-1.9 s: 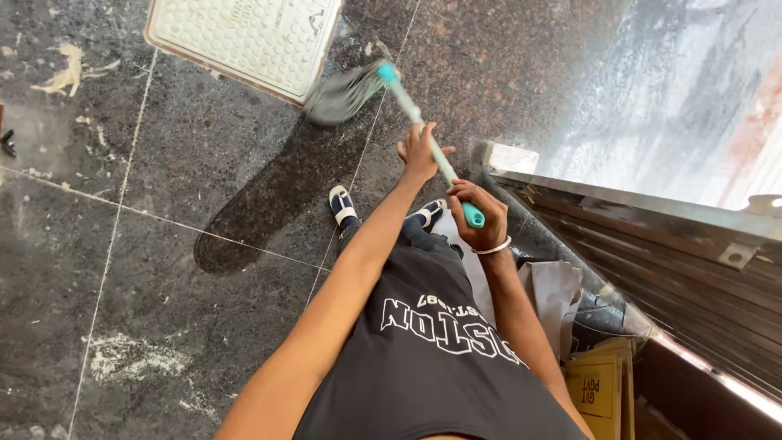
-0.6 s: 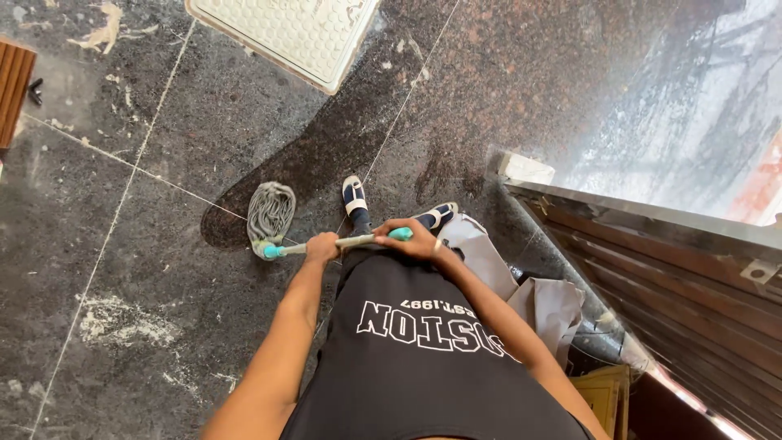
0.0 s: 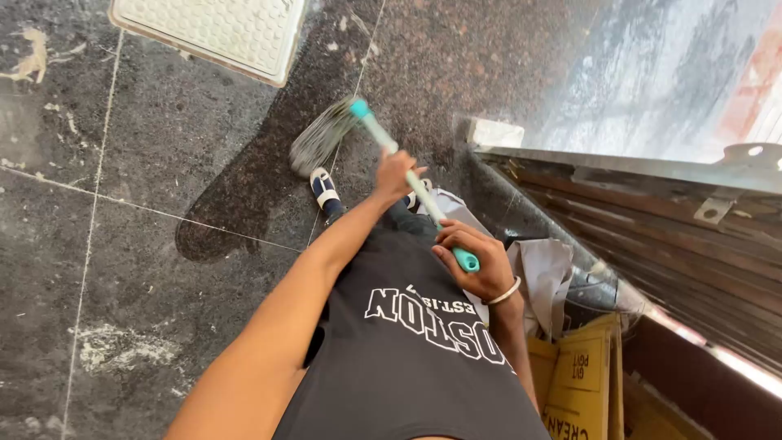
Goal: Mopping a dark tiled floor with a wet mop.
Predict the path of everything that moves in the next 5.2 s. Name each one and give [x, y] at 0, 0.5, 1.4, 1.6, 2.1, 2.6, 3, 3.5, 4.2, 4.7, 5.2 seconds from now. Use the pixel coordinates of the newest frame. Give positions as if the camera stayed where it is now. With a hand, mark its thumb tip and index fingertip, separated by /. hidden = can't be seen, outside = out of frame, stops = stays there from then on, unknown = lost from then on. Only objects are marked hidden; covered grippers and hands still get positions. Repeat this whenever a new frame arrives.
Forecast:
string mop with white and teal handle: [376, 132] [427, 126] [252, 274] [298, 240] [469, 215] [381, 229] [247, 306] [246, 299] [480, 229] [384, 233] [221, 295]
left hand: [425, 173]/[410, 176] [457, 188]/[441, 179] [302, 255]/[294, 257] [351, 232]/[341, 232] [486, 238]/[485, 233] [431, 253]/[418, 254] [315, 287]/[308, 286] [315, 277]/[312, 269] [476, 281]/[480, 273] [421, 282]/[410, 279] [283, 284]/[278, 285]
right hand: [433, 254]/[440, 249] [454, 242]/[462, 244] [305, 268]/[303, 261] [376, 253]/[375, 249] [537, 290]/[538, 288] [460, 314]/[452, 311] [328, 311]/[323, 301] [324, 323]/[324, 314] [497, 340]/[498, 341] [434, 339]/[433, 340] [276, 318]/[273, 315]

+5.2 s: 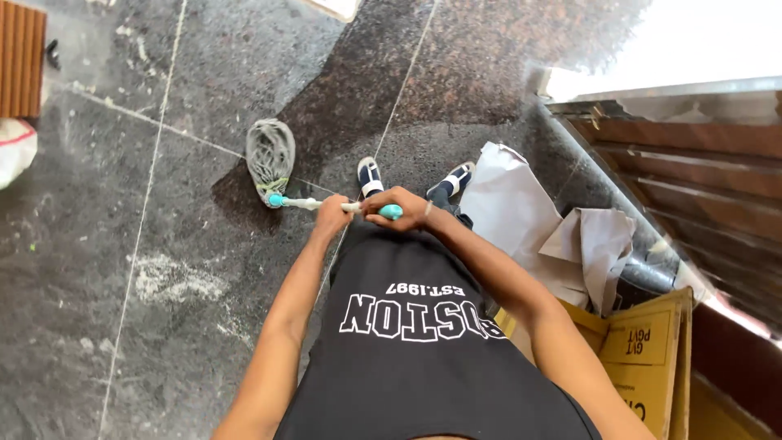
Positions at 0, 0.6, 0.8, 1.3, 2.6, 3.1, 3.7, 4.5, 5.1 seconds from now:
string mop with white and teal handle: [303, 203] [421, 141] [537, 144] [616, 177] [346, 113] [610, 141] [509, 110] [372, 174] [573, 222]
left hand: [354, 209]/[348, 210] [462, 185]/[474, 165] [527, 210]/[543, 192] [575, 234]/[565, 225] [393, 140]/[379, 130] [591, 221]/[580, 206] [508, 183]/[490, 181] [414, 187]/[418, 182] [556, 273]/[562, 264]
right hand: [372, 218]/[368, 216] [529, 208]/[527, 203] [615, 228]/[616, 226] [686, 269]/[685, 267] [427, 173]/[426, 167] [659, 248]/[662, 245] [557, 227]/[558, 223] [450, 217]/[446, 208] [594, 330]/[599, 325]

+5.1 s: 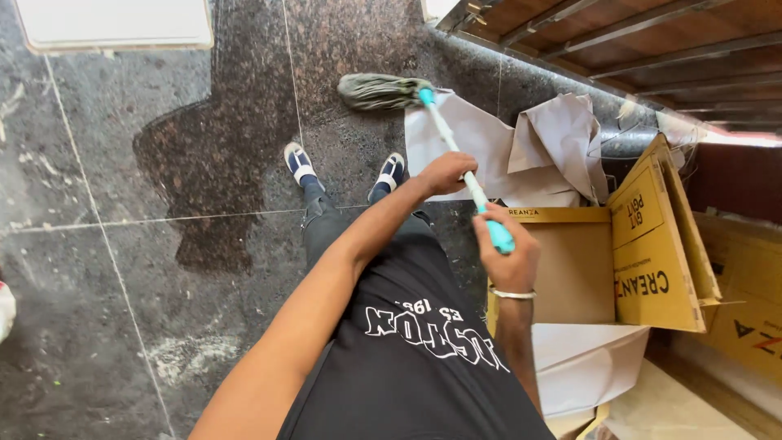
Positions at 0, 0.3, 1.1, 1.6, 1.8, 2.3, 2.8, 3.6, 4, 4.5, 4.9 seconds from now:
string mop with white and teal handle: [441, 125] [386, 154] [169, 315] [233, 243] [317, 213] [350, 229] [168, 176] [85, 260] [208, 194] [301, 190] [168, 131]
left hand: [474, 183]/[475, 172] [434, 193]/[418, 193] [242, 270]/[238, 280] [324, 221]/[320, 224] [393, 218]/[385, 218] [417, 246]/[412, 244] [273, 214]/[263, 213] [197, 244]/[168, 242] [322, 221]/[310, 205] [386, 228]/[378, 224] [270, 159]/[273, 158]
right hand: [481, 221]/[488, 213] [397, 242]/[404, 237] [205, 317]/[202, 308] [322, 280]/[321, 272] [384, 282]/[385, 273] [422, 281]/[421, 277] [255, 276]/[252, 273] [180, 293]/[171, 291] [323, 283]/[315, 274] [400, 278]/[399, 267] [237, 204]/[234, 201]

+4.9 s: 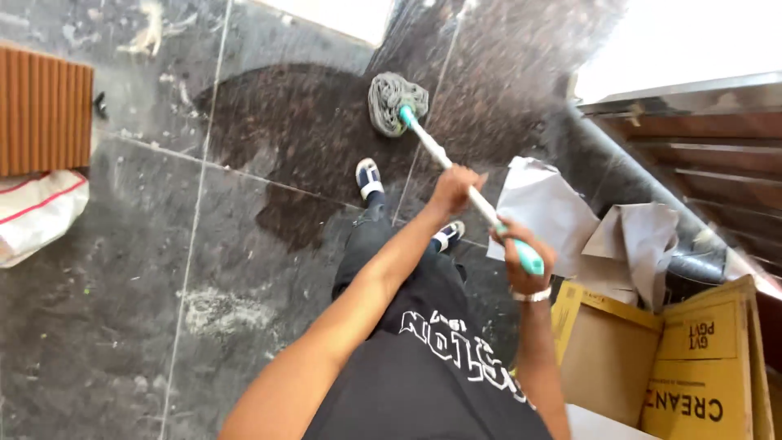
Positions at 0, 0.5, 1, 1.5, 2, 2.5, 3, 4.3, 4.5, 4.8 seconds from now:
string mop with white and teal handle: [429, 143] [264, 56] [304, 60] [473, 222] [447, 258] [234, 242] [240, 260] [186, 267] [80, 260] [29, 254]
left hand: [478, 192]/[479, 191] [335, 114]/[321, 110] [396, 138]/[369, 110] [523, 309]/[516, 284] [480, 293]/[479, 287] [302, 249]/[286, 252] [319, 261]/[295, 248] [253, 315]/[251, 310] [182, 276]/[171, 272] [128, 256]/[105, 244]
right hand: [510, 240]/[505, 236] [333, 152]/[325, 141] [387, 162]/[385, 148] [555, 353]/[557, 342] [536, 368]/[530, 351] [300, 317]/[284, 312] [325, 319]/[322, 315] [224, 391]/[222, 383] [139, 329]/[142, 322] [66, 323]/[71, 310]

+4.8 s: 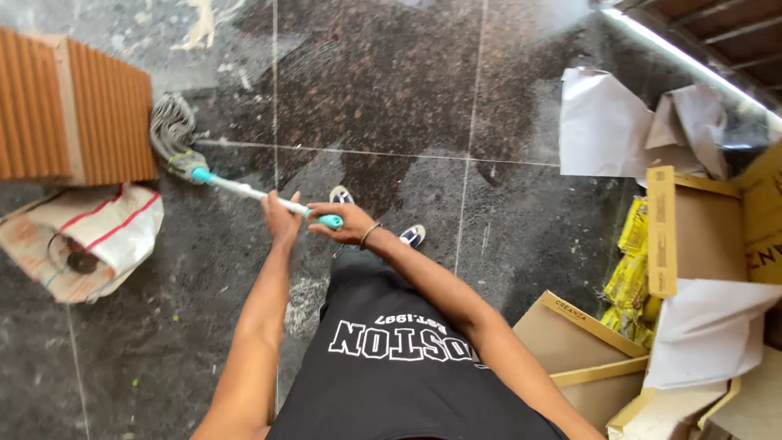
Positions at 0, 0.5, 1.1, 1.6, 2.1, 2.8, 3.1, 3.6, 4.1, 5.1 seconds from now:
string mop with white and teal handle: [240, 188] [400, 183] [516, 257] [415, 219] [301, 276] [284, 358] [321, 309] [487, 215] [523, 217] [529, 253]
left hand: [303, 195]/[276, 190] [470, 232]/[467, 220] [514, 299]/[512, 292] [445, 264]/[437, 260] [369, 278]/[361, 281] [349, 292]/[341, 292] [422, 272]/[412, 268] [512, 281]/[503, 268] [537, 290]/[530, 279] [516, 317]/[511, 310]
right hand: [315, 231]/[313, 220] [512, 270]/[509, 260] [555, 331]/[557, 324] [455, 314]/[456, 310] [379, 334]/[378, 328] [394, 270]/[388, 278] [506, 252]/[496, 259] [556, 318]/[557, 311] [577, 336]/[578, 330] [586, 384]/[593, 394]

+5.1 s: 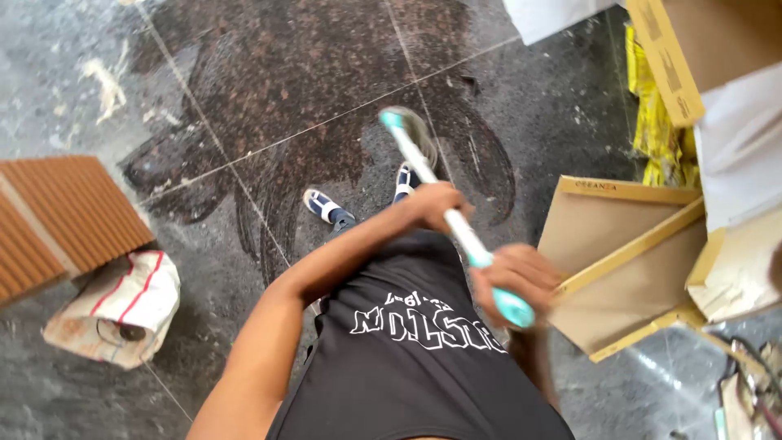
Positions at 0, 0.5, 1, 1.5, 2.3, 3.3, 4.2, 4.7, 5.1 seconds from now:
string mop with white and teal handle: [414, 156] [263, 135] [428, 142] [486, 141] [204, 252] [482, 61] [244, 49] [93, 189] [137, 163]
left hand: [460, 225]/[454, 221] [364, 165]/[356, 180] [507, 214]/[484, 206] [518, 207]/[492, 208] [278, 238]/[271, 243] [514, 135]/[512, 119] [339, 85]/[332, 96] [200, 170]/[183, 177] [256, 133]/[237, 136]
right hand: [479, 271]/[487, 279] [429, 259]/[433, 264] [551, 262]/[549, 269] [475, 272]/[485, 281] [297, 270]/[290, 265] [526, 126]/[531, 120] [297, 114]/[306, 114] [170, 192]/[165, 187] [238, 145]/[231, 138]

